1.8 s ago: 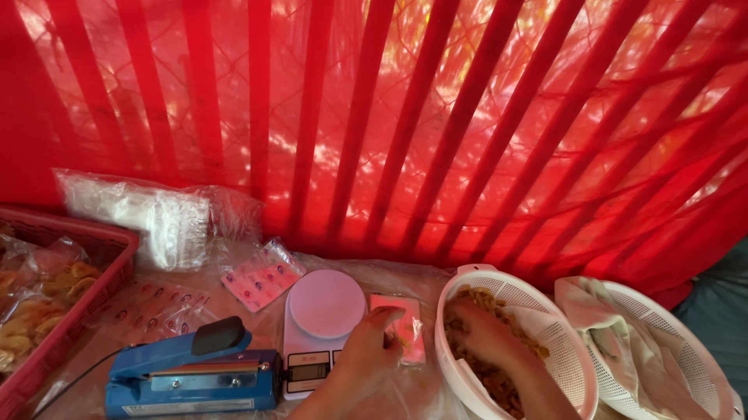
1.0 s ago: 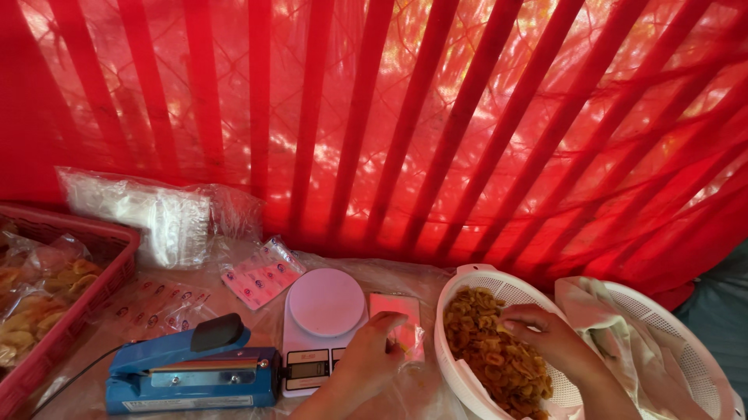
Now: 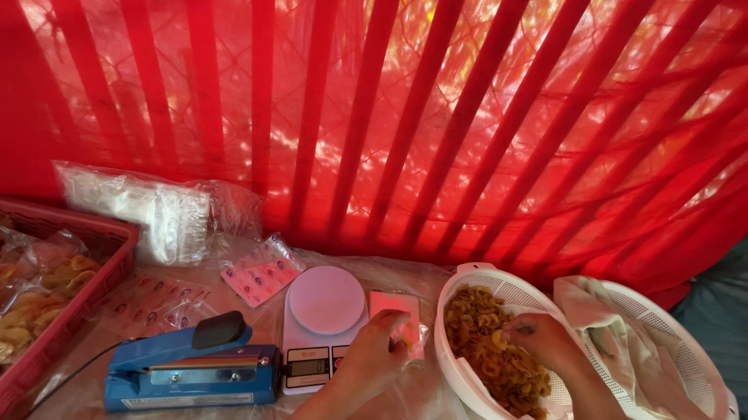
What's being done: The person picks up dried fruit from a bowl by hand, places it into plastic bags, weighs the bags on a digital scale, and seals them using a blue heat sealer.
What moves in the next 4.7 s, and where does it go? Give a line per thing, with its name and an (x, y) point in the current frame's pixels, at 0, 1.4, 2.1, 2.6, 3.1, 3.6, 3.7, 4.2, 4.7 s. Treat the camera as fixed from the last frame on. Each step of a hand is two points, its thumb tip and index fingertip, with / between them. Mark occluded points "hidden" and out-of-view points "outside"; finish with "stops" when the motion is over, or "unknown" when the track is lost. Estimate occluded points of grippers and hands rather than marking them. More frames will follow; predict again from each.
small clear bag of dried fruit: (408, 343) (409, 344) (411, 349) (396, 344) (384, 321) (336, 290) (330, 289) (321, 293) (314, 289)
handful of dried fruit slices: (499, 339) (483, 351) (414, 339) hidden hidden hidden hidden hidden hidden
left hand: (400, 346)/(406, 316) (400, 350)/(407, 317) (420, 352)/(414, 324) (375, 331)/(395, 312) (370, 315)/(388, 302) (332, 288)/(341, 284) (327, 299)/(339, 292) (328, 307)/(340, 299) (332, 322)/(346, 311)
right hand: (506, 335)/(507, 338) (498, 363)/(492, 343) (419, 344)/(420, 330) (418, 330)/(408, 323) (403, 320)/(394, 311) (372, 306)/(363, 284) (380, 310)/(370, 293) (479, 327)/(474, 312) (501, 370)/(490, 348)

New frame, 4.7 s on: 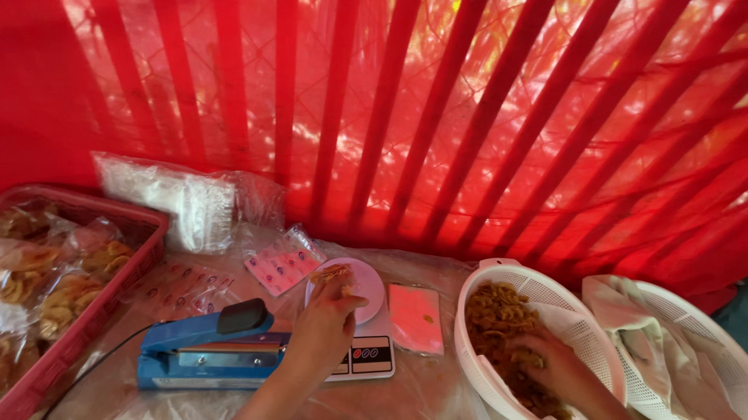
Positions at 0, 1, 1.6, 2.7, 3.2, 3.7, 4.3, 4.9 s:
small clear bag of dried fruit: (333, 280) (337, 283) (335, 282) (386, 311) (368, 317) (349, 299) stops
left hand: (350, 313)/(364, 303) (348, 322)/(360, 307) (341, 332)/(349, 309) (387, 312)/(393, 290) (359, 298)/(364, 288) (339, 309)/(354, 297) (343, 322)/(360, 306) (340, 327)/(344, 309)
right hand: (522, 368)/(511, 346) (516, 340)/(517, 328) (484, 326)/(480, 315) (399, 310)/(402, 299) (384, 301)/(394, 310) (391, 313)/(385, 311) (516, 354)/(506, 337) (386, 338)/(368, 311)

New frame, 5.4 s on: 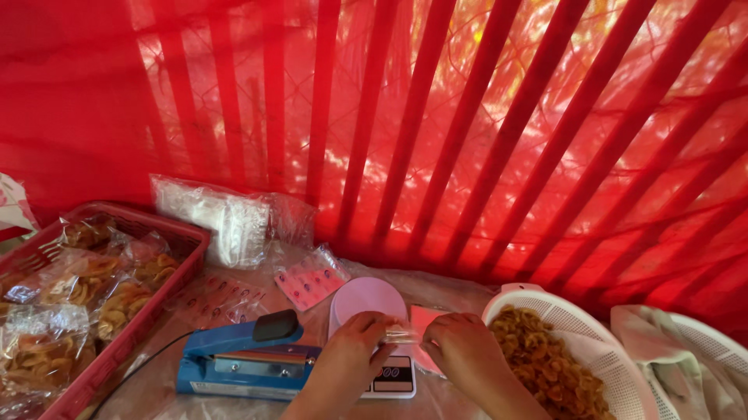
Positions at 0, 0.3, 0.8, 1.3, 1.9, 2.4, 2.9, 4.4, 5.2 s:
small clear bag of dried fruit: (397, 334) (410, 356) (403, 348) (391, 351) (391, 349) (403, 349) (420, 355) (415, 340) (405, 343)
left hand: (391, 343)/(386, 329) (400, 331)/(395, 321) (391, 333)/(374, 304) (378, 343)/(381, 337) (379, 339)/(380, 323) (388, 359)/(388, 340) (387, 350)/(386, 333) (397, 329)/(395, 299) (380, 314)/(389, 313)
right hand: (427, 339)/(432, 336) (438, 333)/(435, 314) (426, 334)/(419, 328) (413, 351)/(409, 339) (412, 351)/(410, 344) (430, 335)/(418, 329) (451, 334)/(438, 332) (449, 315)/(433, 317) (432, 319)/(420, 320)

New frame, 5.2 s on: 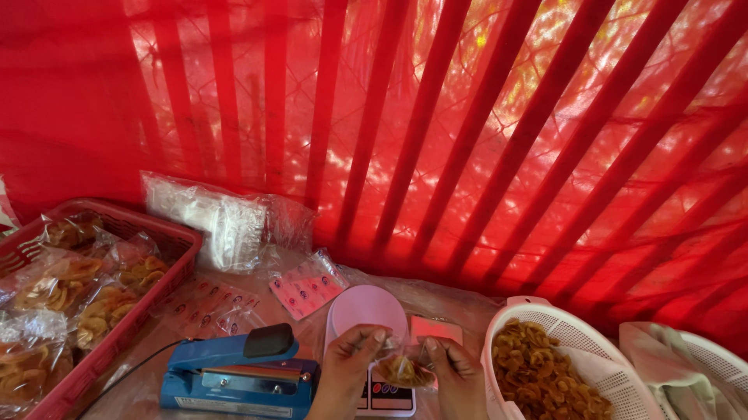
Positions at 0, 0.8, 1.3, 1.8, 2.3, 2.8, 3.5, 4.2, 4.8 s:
small clear bag of dried fruit: (404, 364) (409, 364) (397, 376) (402, 379) (381, 377) hidden hidden (238, 332) (240, 328)
left hand: (378, 332)/(388, 331) (376, 327)/(385, 325) (376, 339)/(386, 342) (382, 359)/(389, 335) (370, 345)/(377, 344) (293, 401)/(295, 383) (234, 393)/(236, 376) (250, 388)/(230, 372) (256, 387)/(225, 372)
right hand: (433, 339)/(420, 339) (440, 337)/(427, 336) (436, 344)/(422, 338) (438, 346)/(419, 347) (418, 354)/(407, 344) (334, 318)/(328, 307) (274, 400)/(249, 384) (284, 401)/(264, 384) (293, 360)/(281, 326)

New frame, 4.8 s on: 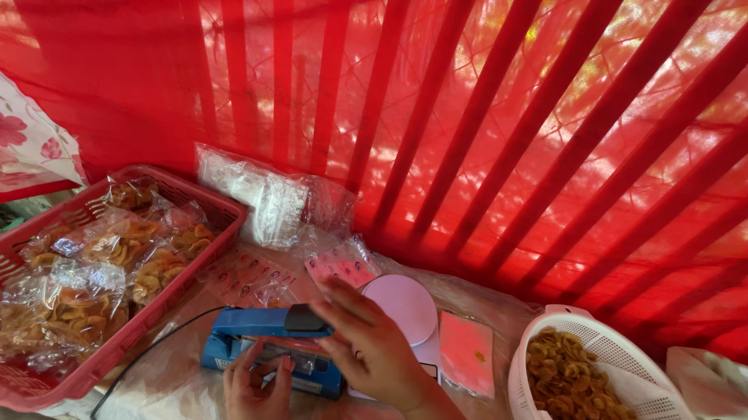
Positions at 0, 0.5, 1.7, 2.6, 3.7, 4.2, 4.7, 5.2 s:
left hand: (287, 363)/(259, 345) (286, 363)/(249, 347) (277, 362)/(259, 352) (284, 367)/(259, 356) (287, 360)/(258, 350) (284, 362)/(252, 353) (269, 362)/(280, 368) (251, 368)/(259, 368)
right hand: (331, 343)/(323, 308) (323, 357)/(312, 334) (343, 357)/(319, 346) (337, 368)/(318, 346) (322, 359)/(299, 332) (326, 370)/(308, 343) (328, 364)/(311, 344) (330, 361)/(311, 344)

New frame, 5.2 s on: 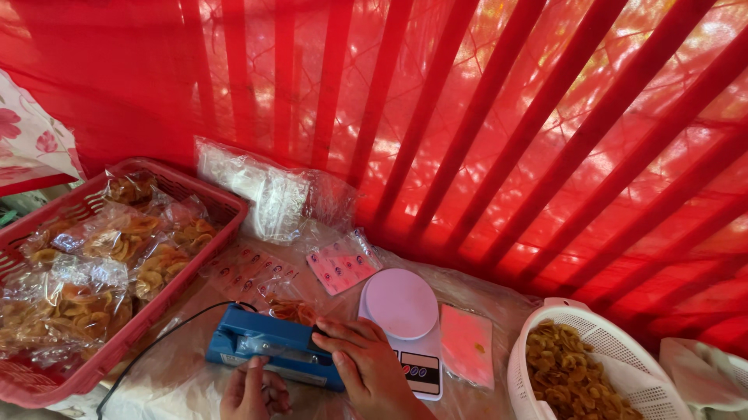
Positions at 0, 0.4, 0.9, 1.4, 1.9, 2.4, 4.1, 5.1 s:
small clear bag of dried fruit: (289, 308) (287, 308) (287, 307) (286, 306) (283, 304) hidden (131, 199) (174, 205)
left hand: (254, 361)/(262, 361) (279, 353)/(285, 359) (278, 352)/(285, 358) (282, 351)/(288, 358) (284, 346)/(293, 353) (417, 354)/(419, 364) (79, 194)/(98, 189) (462, 371)/(460, 368)
right hand: (336, 355)/(316, 339) (337, 355)/(316, 340) (336, 355)/(316, 339) (333, 356)/(316, 339) (318, 337)/(311, 311) (403, 394)/(403, 350) (441, 398)/(415, 387) (481, 405)/(470, 379)

